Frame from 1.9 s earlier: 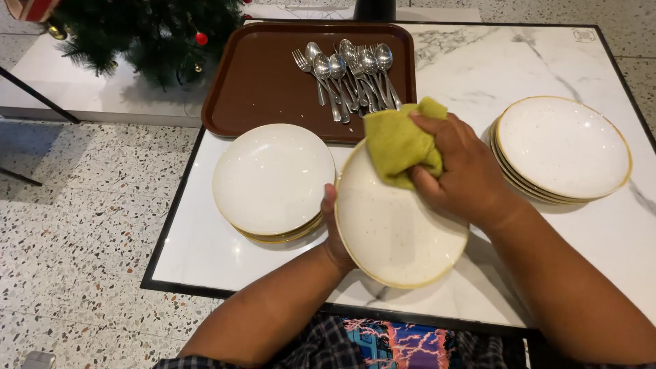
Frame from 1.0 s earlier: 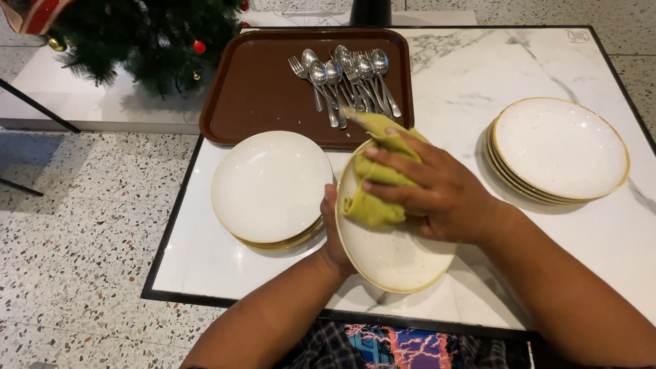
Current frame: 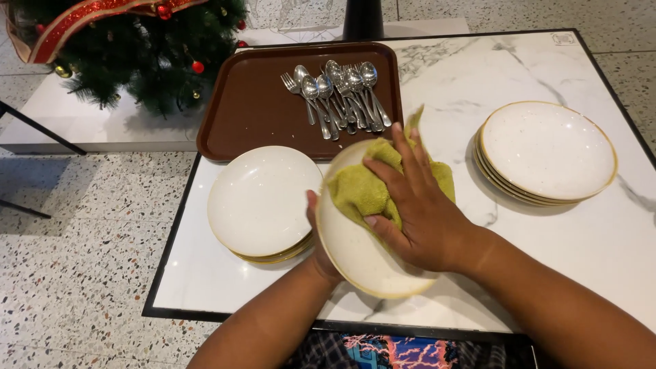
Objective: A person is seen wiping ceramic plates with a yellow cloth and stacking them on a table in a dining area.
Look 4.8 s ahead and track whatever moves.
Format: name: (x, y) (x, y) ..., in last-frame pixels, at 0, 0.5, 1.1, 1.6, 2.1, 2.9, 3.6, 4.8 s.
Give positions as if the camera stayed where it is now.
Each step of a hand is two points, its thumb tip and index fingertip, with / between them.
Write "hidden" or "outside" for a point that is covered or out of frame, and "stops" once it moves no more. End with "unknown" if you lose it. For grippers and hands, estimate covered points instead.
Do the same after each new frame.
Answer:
white ceramic plate with yellow rim: (381, 218) (369, 208) (356, 196) (363, 202) (362, 202) (418, 139) (414, 203) (416, 200)
yellow-green cloth: (387, 184) (386, 178) (396, 155) (363, 218) (438, 139) (512, 146) (468, 128) (415, 163)
left hand: (322, 194)/(386, 178) (354, 198)/(402, 190) (317, 202)/(384, 169) (313, 192)/(376, 167) (302, 187)/(382, 161) (323, 139)/(370, 122) (360, 162)/(425, 150) (343, 159)/(413, 144)
right hand: (369, 222)/(365, 166) (376, 221)/(378, 160) (391, 182)/(398, 132) (389, 285)/(348, 255) (435, 150)/(409, 121) (467, 167)/(539, 141) (470, 139)/(472, 109) (411, 182)/(408, 143)

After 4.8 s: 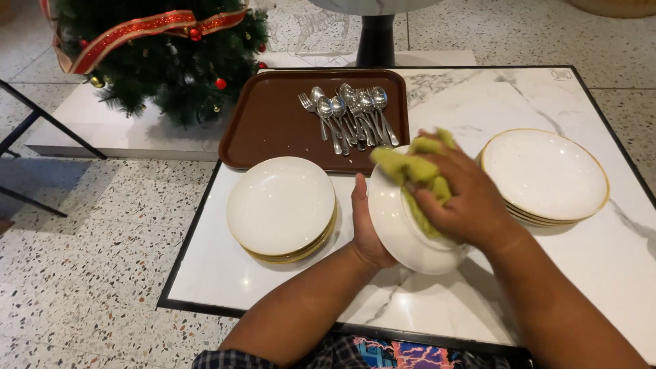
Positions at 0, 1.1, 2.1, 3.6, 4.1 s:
white ceramic plate with yellow rim: (418, 210) (431, 227) (419, 215) (420, 219) (379, 172)
yellow-green cloth: (418, 176) (430, 173) (449, 165) (450, 168) (453, 172)
left hand: (353, 170)/(417, 159) (383, 177)/(439, 173) (385, 184)/(437, 175) (389, 214)/(440, 183) (337, 184)/(361, 144)
right hand: (414, 193)/(412, 158) (416, 191)/(429, 151) (448, 178)/(446, 149) (449, 175)/(457, 136) (453, 157)/(445, 138)

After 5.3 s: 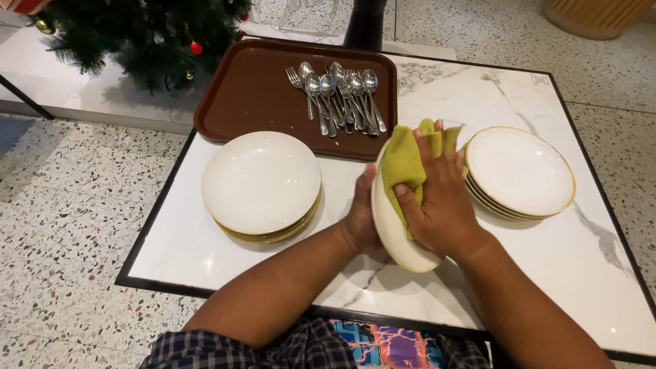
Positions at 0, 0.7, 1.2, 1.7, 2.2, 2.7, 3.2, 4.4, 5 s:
white ceramic plate with yellow rim: (408, 205) (414, 214) (385, 172) (386, 176) (416, 236) (377, 162) (410, 215) (391, 181) (370, 166)
yellow-green cloth: (410, 164) (428, 165) (415, 175) (391, 197) (424, 195) (397, 200) (419, 195) (394, 167) (409, 177)
left hand: (367, 157)/(434, 166) (360, 156)/(426, 174) (323, 152)/(397, 135) (324, 170)/(383, 151) (371, 171)/(431, 172) (325, 153)/(395, 143) (363, 158)/(402, 168) (338, 153)/(403, 143) (350, 144)/(427, 150)
right hand: (403, 182)/(420, 128) (405, 183)/(424, 126) (415, 193)/(422, 143) (385, 236)/(372, 179) (384, 240)/(389, 177) (399, 231)/(377, 181) (388, 227)/(400, 160) (395, 201)/(404, 145) (420, 200)/(416, 174)

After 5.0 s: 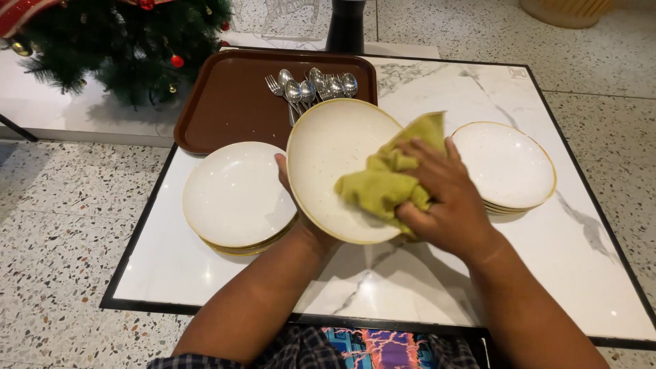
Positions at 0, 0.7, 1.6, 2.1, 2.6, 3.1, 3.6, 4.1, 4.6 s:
white ceramic plate with yellow rim: (351, 171) (370, 181) (385, 197) (370, 189) (326, 154) (305, 179) (246, 173) (246, 184) (244, 186)
yellow-green cloth: (392, 179) (399, 180) (421, 212) (382, 213) (421, 254) (400, 235) stops
left hand: (329, 151)/(406, 153) (300, 162)/(372, 141) (323, 169)/(399, 165) (310, 162)/(382, 156) (264, 147)/(340, 122) (202, 171)/(285, 134) (164, 174)/(195, 208) (175, 187)/(196, 200) (175, 191)/(181, 187)
right hand: (402, 202)/(396, 177) (408, 194)/(411, 169) (432, 210)/(424, 189) (370, 242)/(363, 225) (437, 249)/(408, 236) (380, 202)/(364, 216) (310, 177)/(309, 188) (290, 186)/(296, 154) (290, 191)/(302, 163)

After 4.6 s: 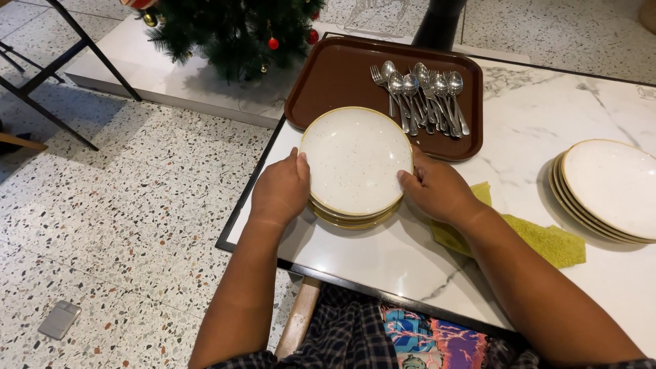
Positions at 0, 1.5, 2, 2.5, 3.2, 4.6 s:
yellow-green cloth: (507, 232) (507, 232) (507, 232) (507, 232) (532, 249) (500, 269)
left hand: (301, 155)/(296, 153) (301, 147)/(293, 148) (461, 279)/(443, 272) (469, 274)/(455, 269) (456, 223)/(462, 213) (420, 197)/(413, 183)
right hand: (402, 172)/(411, 149) (461, 145)/(443, 148) outside outside (570, 261)/(540, 244) (562, 285)/(571, 235)

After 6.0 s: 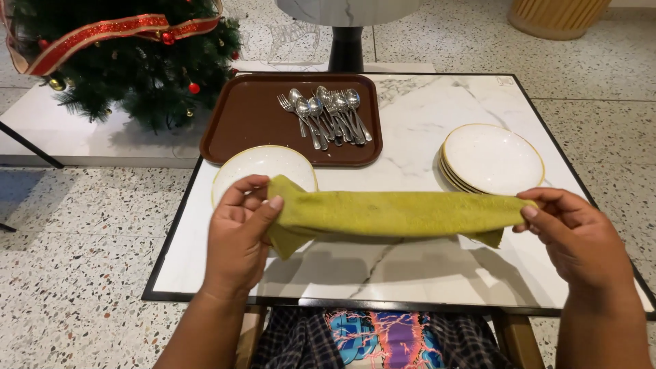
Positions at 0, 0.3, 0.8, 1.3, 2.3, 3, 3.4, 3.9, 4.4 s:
yellow-green cloth: (395, 215) (411, 259) (409, 261) (417, 250) (414, 199) (397, 268) (389, 273) (388, 283) (386, 279)
left hand: (279, 204)/(267, 183) (353, 269)/(352, 234) (348, 265)/(350, 238) (321, 239)/(314, 213) (289, 173)/(282, 153) (301, 291)/(296, 276) (296, 321)/(294, 293) (294, 359)/(287, 333) (279, 336)/(280, 331)
right hand: (528, 216)/(521, 199) (513, 285)/(495, 281) (489, 281)/(495, 270) (548, 237)/(534, 231) (576, 173)/(573, 151) (510, 305)/(495, 272) (500, 316)/(492, 279) (507, 342)/(497, 283) (528, 322)/(522, 293)

